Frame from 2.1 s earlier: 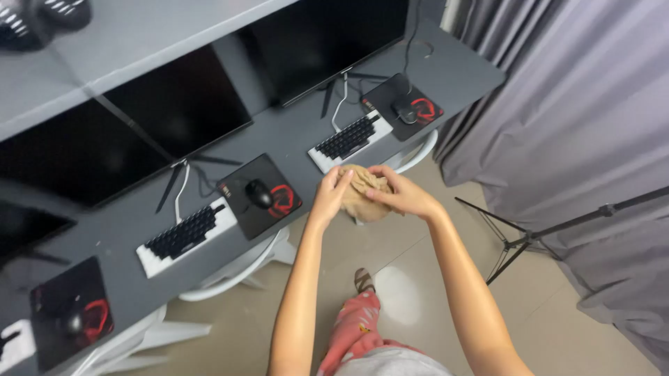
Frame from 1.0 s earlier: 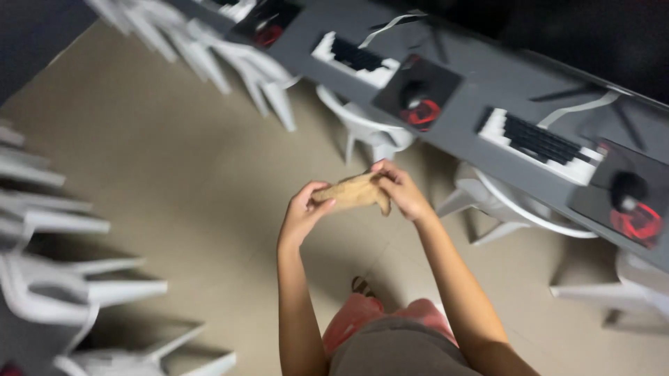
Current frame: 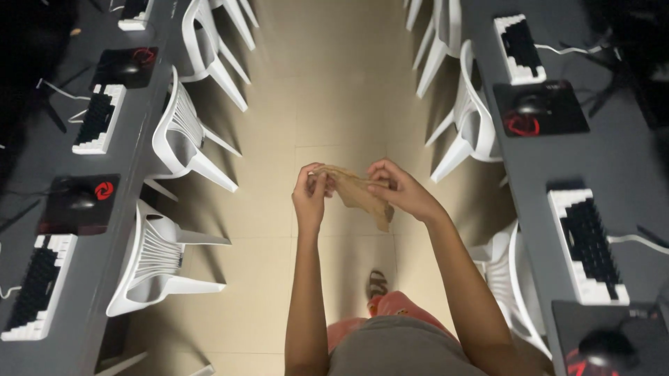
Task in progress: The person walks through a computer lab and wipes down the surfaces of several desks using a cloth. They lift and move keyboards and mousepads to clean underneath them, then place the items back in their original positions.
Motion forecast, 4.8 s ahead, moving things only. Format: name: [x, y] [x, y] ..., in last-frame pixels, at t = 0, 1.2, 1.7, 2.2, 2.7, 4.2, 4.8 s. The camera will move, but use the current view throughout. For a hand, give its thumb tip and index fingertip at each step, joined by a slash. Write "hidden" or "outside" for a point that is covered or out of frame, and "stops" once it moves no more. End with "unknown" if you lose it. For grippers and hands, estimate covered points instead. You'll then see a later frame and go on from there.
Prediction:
tan cleaning cloth: [359, 194] outside outside outside outside outside outside
left hand: [324, 174]/[323, 165] outside outside outside outside outside outside
right hand: [369, 188]/[368, 178] outside outside outside outside outside outside

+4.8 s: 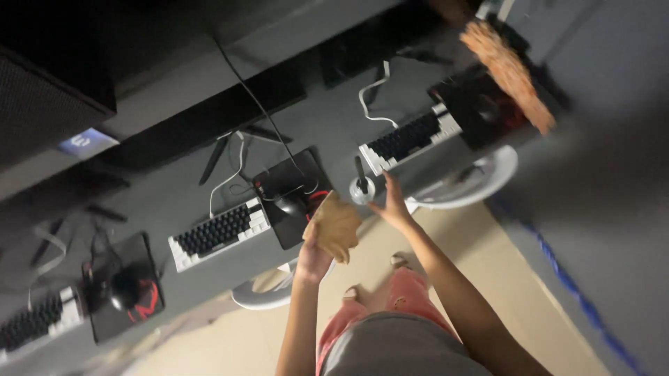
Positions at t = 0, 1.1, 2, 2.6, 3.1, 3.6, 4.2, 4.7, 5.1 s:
tan cleaning cloth: [334, 225] [331, 288] outside outside outside outside outside outside outside
clear spray bottle with black nozzle: [362, 185] [388, 279] outside outside outside outside outside outside [394, 375]
left hand: [311, 226]/[328, 211] [315, 306]/[330, 280] outside outside outside outside outside outside outside
right hand: [366, 202]/[384, 169] [374, 290]/[355, 285] outside outside outside outside outside outside outside

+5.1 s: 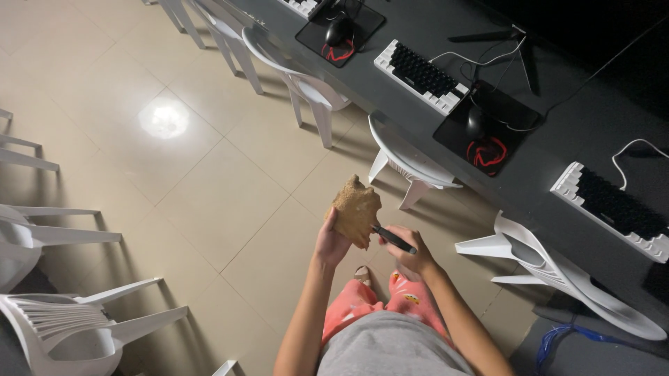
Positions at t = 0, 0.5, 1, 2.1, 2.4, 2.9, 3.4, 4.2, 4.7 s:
tan cleaning cloth: [355, 211] [361, 207] [404, 196] [492, 177] [496, 178] [487, 187] [445, 189] [293, 208] [217, 144]
clear spray bottle with black nozzle: [401, 252] [407, 248] [437, 241] [538, 158] [532, 155] [532, 159] [532, 159] [532, 159] hidden
left hand: [331, 209]/[352, 203] [337, 205]/[356, 199] [379, 188]/[398, 184] [468, 166]/[485, 167] [474, 168]/[486, 166] [486, 181]/[490, 179] [442, 181]/[438, 175] [271, 203]/[287, 202] [206, 150]/[213, 146]
right hand: [390, 245]/[385, 241] [397, 242]/[394, 238] [439, 233]/[434, 221] [541, 148]/[578, 127] [531, 150]/[573, 124] [514, 185]/[518, 175] [449, 188]/[450, 181] [291, 200]/[290, 192] [212, 115]/[210, 122]

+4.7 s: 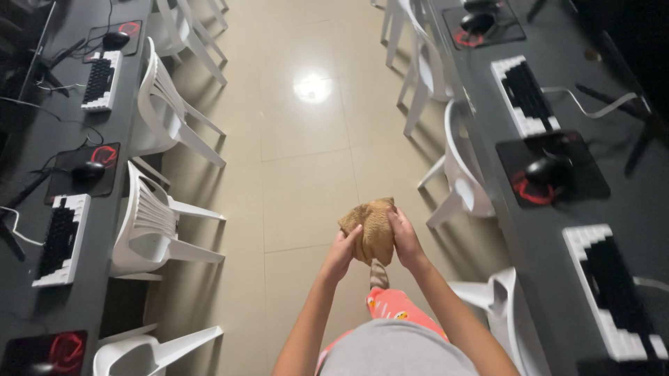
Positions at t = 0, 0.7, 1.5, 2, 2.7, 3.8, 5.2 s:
tan cleaning cloth: [371, 228] [333, 178] [362, 86] [370, 85] [385, 101] outside outside
left hand: [359, 226]/[364, 220] [316, 167]/[327, 167] [348, 68]/[361, 75] [350, 80]/[359, 86] [370, 95]/[374, 93] outside outside
right hand: [390, 208]/[380, 205] [341, 159]/[343, 155] [375, 64]/[362, 75] [388, 57]/[381, 65] [397, 89]/[398, 87] outside outside

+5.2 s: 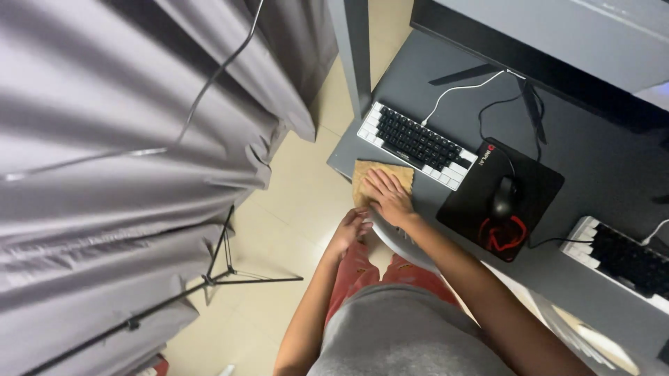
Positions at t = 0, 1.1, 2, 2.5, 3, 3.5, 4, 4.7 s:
tan cleaning cloth: [380, 181] [421, 192] [388, 164] [418, 182] [412, 180] [438, 202] [436, 209] [515, 266]
left hand: [360, 215]/[367, 209] [370, 180]/[373, 177] [366, 177]/[371, 170] [384, 163]/[392, 147] [379, 165]/[377, 134] [406, 212]/[415, 194] [420, 215]/[426, 208] [454, 228]/[450, 219]
right hand: [371, 202]/[363, 175] [407, 208]/[412, 183] [376, 183]/[372, 158] [405, 198]/[401, 176] [400, 195]/[397, 177] [418, 215]/[425, 195] [420, 220]/[426, 204] [534, 259]/[535, 251]

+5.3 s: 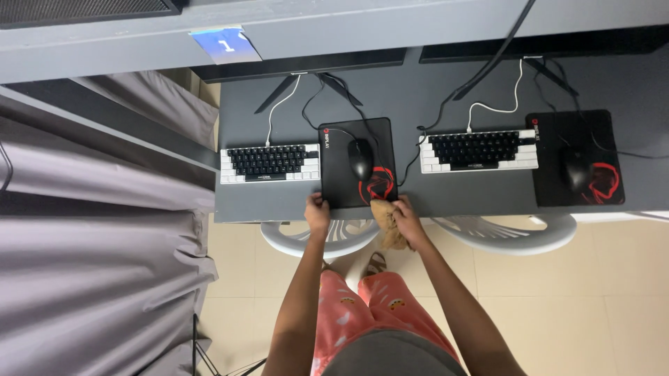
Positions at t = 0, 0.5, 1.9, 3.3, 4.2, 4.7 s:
tan cleaning cloth: [388, 222] [386, 213] [341, 173] [319, 125] [237, 199] [232, 141]
black and white keyboard: [270, 163] [270, 163] [272, 160] [262, 163] [257, 172] [252, 168]
black mousepad with red logo: [358, 163] [356, 163] [381, 148] stops
black wired mouse: [361, 159] [360, 159] [381, 142] stops
left hand: [325, 200]/[319, 193] [337, 205]/[327, 196] [307, 184]/[305, 171] [288, 181]/[280, 139] [276, 188]/[265, 143] [271, 185]/[257, 138]
right hand: [394, 209]/[391, 204] [393, 198]/[388, 194] [342, 171]/[347, 159] [311, 132]/[308, 116] [258, 192]/[256, 165] [243, 192]/[242, 166]

